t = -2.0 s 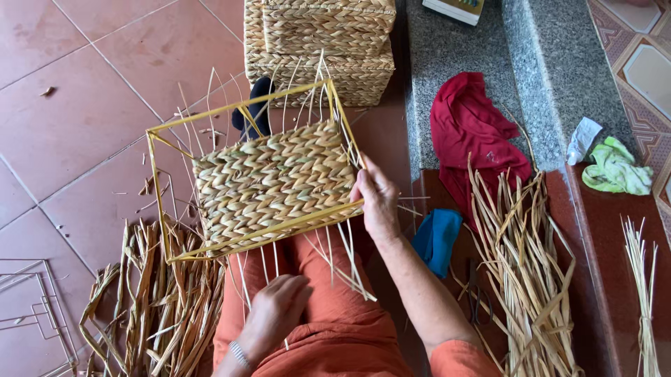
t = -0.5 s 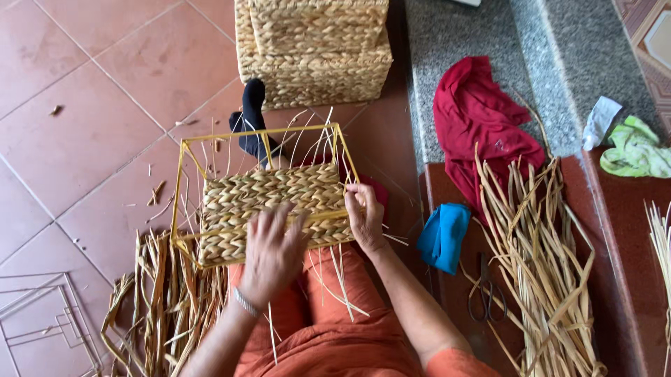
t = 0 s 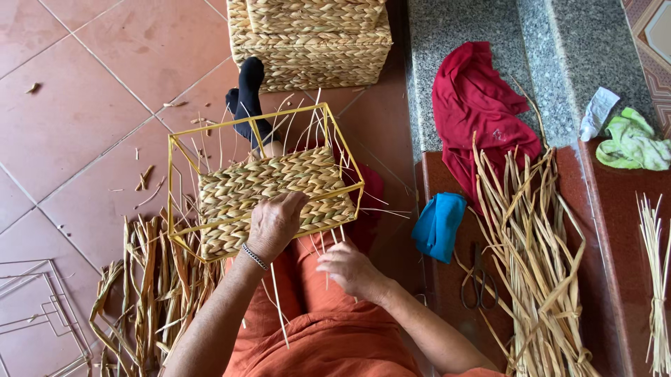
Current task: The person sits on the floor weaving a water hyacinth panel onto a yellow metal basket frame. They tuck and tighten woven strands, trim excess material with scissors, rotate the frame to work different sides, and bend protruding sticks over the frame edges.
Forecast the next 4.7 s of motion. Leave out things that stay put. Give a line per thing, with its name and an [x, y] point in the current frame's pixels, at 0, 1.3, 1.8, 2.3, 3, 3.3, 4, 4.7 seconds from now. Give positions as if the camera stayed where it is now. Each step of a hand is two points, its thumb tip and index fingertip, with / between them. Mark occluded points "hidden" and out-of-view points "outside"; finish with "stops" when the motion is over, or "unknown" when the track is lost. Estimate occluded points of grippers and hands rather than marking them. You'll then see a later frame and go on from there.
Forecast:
right hand: [327, 273]/[317, 268] [321, 232]/[314, 234] [310, 214]/[307, 212] [335, 247]/[334, 241] [331, 222]/[326, 215] [341, 256]/[339, 251] [342, 242]/[338, 250] [335, 210]/[335, 203]

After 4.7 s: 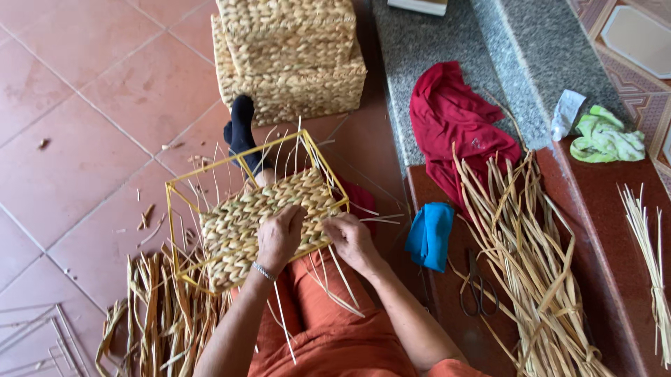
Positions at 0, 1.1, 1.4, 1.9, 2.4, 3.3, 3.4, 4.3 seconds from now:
yellow metal basket frame with woven panel: [265, 222] [270, 214] [272, 212] [273, 210] [278, 210] [282, 207] [280, 207] [275, 205]
left hand: [304, 212]/[302, 212] [272, 235]/[269, 236] [265, 234]/[264, 225] [249, 241]/[248, 238] [269, 220]/[270, 217] [254, 242]/[245, 255] [255, 244]/[245, 256] [251, 243]/[251, 242]
right hand: [326, 228]/[326, 221] [298, 245]/[301, 242] [307, 228]/[309, 234] [325, 244]/[337, 244] [292, 298]/[279, 290] [273, 267]/[279, 283] [278, 273]/[283, 289] [273, 264]/[270, 256]

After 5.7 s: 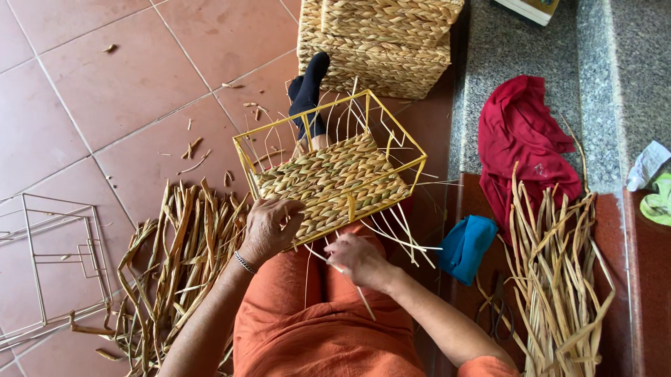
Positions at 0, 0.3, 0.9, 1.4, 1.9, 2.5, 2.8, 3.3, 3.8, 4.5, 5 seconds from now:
left hand: [301, 215]/[302, 206] [301, 219]/[302, 208] [313, 227]/[301, 206] [299, 212]/[297, 206] [295, 208]/[291, 204] [300, 205]/[293, 208] [304, 209]/[293, 218] [299, 212]/[296, 209] [292, 206]/[290, 207] [292, 266]/[288, 272] [289, 306]/[272, 286]
right hand: [337, 258]/[336, 264] [328, 242]/[326, 240] [318, 225]/[315, 225] [316, 264]/[314, 258] [324, 241]/[320, 240] [312, 225]/[304, 231] [313, 241]/[307, 247] [313, 230]/[306, 233] [385, 226]/[380, 220] [423, 209]/[418, 196] [427, 213]/[426, 199]

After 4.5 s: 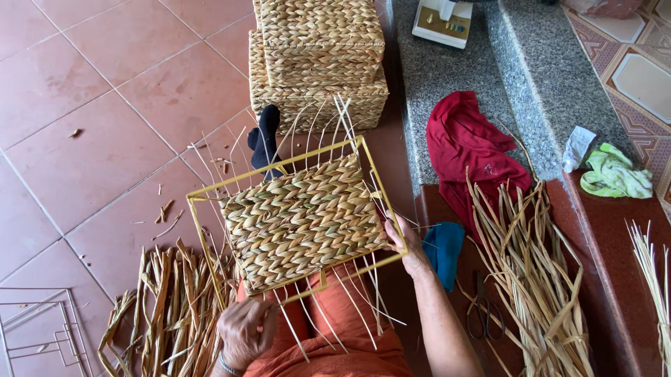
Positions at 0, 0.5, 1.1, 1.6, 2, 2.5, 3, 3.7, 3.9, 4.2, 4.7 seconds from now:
yellow metal basket frame with woven panel: [302, 223] [307, 222] [319, 210] [322, 214] [328, 213] [327, 210] [325, 213] [291, 255] [269, 243] [265, 238] [295, 241]
left hand: [271, 301]/[269, 308] [274, 342]/[254, 325] [267, 302]/[240, 281] [265, 310]/[257, 301] [202, 239]/[191, 226] [231, 195]/[231, 185] [229, 198]/[234, 190] [211, 245]/[213, 243] [196, 248]/[196, 243] [196, 254]/[192, 248] [224, 252]/[220, 236]
right hand: [389, 224]/[385, 213] [393, 226]/[390, 213] [410, 220]/[405, 205] [406, 215]/[407, 193] [406, 219]/[410, 194] [405, 214]/[412, 187] [404, 214]/[411, 185] [399, 241]/[401, 226] [436, 252]/[435, 246] [471, 298]/[476, 304] [474, 306]/[495, 293]

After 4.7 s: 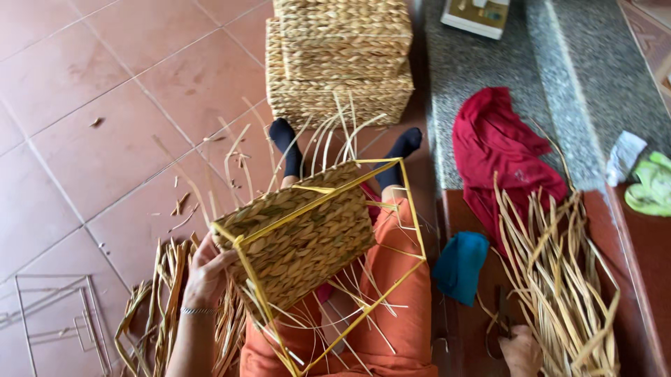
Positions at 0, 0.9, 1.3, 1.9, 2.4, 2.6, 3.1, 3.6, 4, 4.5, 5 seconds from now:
yellow metal basket frame with woven panel: [306, 243] [313, 236] [310, 234] [313, 234] [313, 233] [312, 234] [311, 232] [310, 237] [301, 241] [302, 239] [297, 232]
dark metal scissors: [503, 317] [285, 248] [239, 231] [244, 232] [248, 234] [249, 235] [244, 238] [245, 240] [405, 218] [421, 218] [419, 241]
left hand: [233, 251]/[229, 234] [245, 235]/[249, 205] [247, 235]/[252, 205] [249, 236]/[250, 207] [248, 235]/[251, 210] [248, 239]/[249, 211] [245, 240]/[248, 211] [244, 242]/[244, 215] [237, 245]/[235, 227] [229, 246]/[227, 235] [172, 281]/[168, 274]
right hand: [495, 320]/[519, 309] [319, 259]/[308, 227] [288, 243]/[273, 216] [287, 240]/[278, 218] [281, 247]/[277, 219] [282, 248]/[277, 224] [281, 250]/[273, 225] [273, 254]/[269, 225] [397, 225]/[405, 203] [409, 225]/[419, 205] [406, 249]/[420, 218]

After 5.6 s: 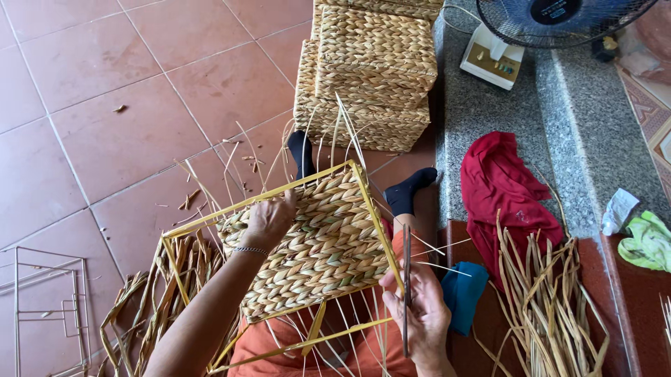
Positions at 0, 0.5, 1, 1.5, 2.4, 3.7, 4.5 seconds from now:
yellow metal basket frame with woven panel: [304, 249] [312, 249] [317, 251] [350, 229] [325, 256] [311, 223] [313, 219]
dark metal scissors: [406, 288] [421, 278] [433, 248] [489, 239] [412, 215] hidden [483, 321]
left hand: [282, 207]/[284, 194] [231, 241]/[226, 240] [237, 337]/[232, 311] [265, 272]/[264, 271] [255, 268]/[255, 276] [245, 219]/[238, 222] [351, 209]/[342, 201]
right hand: [386, 294]/[402, 261] [397, 286]/[413, 255] [415, 255]/[427, 233] [465, 231]/[472, 219] [407, 213]/[404, 214] [417, 268]/[425, 251] [351, 219]/[351, 200]

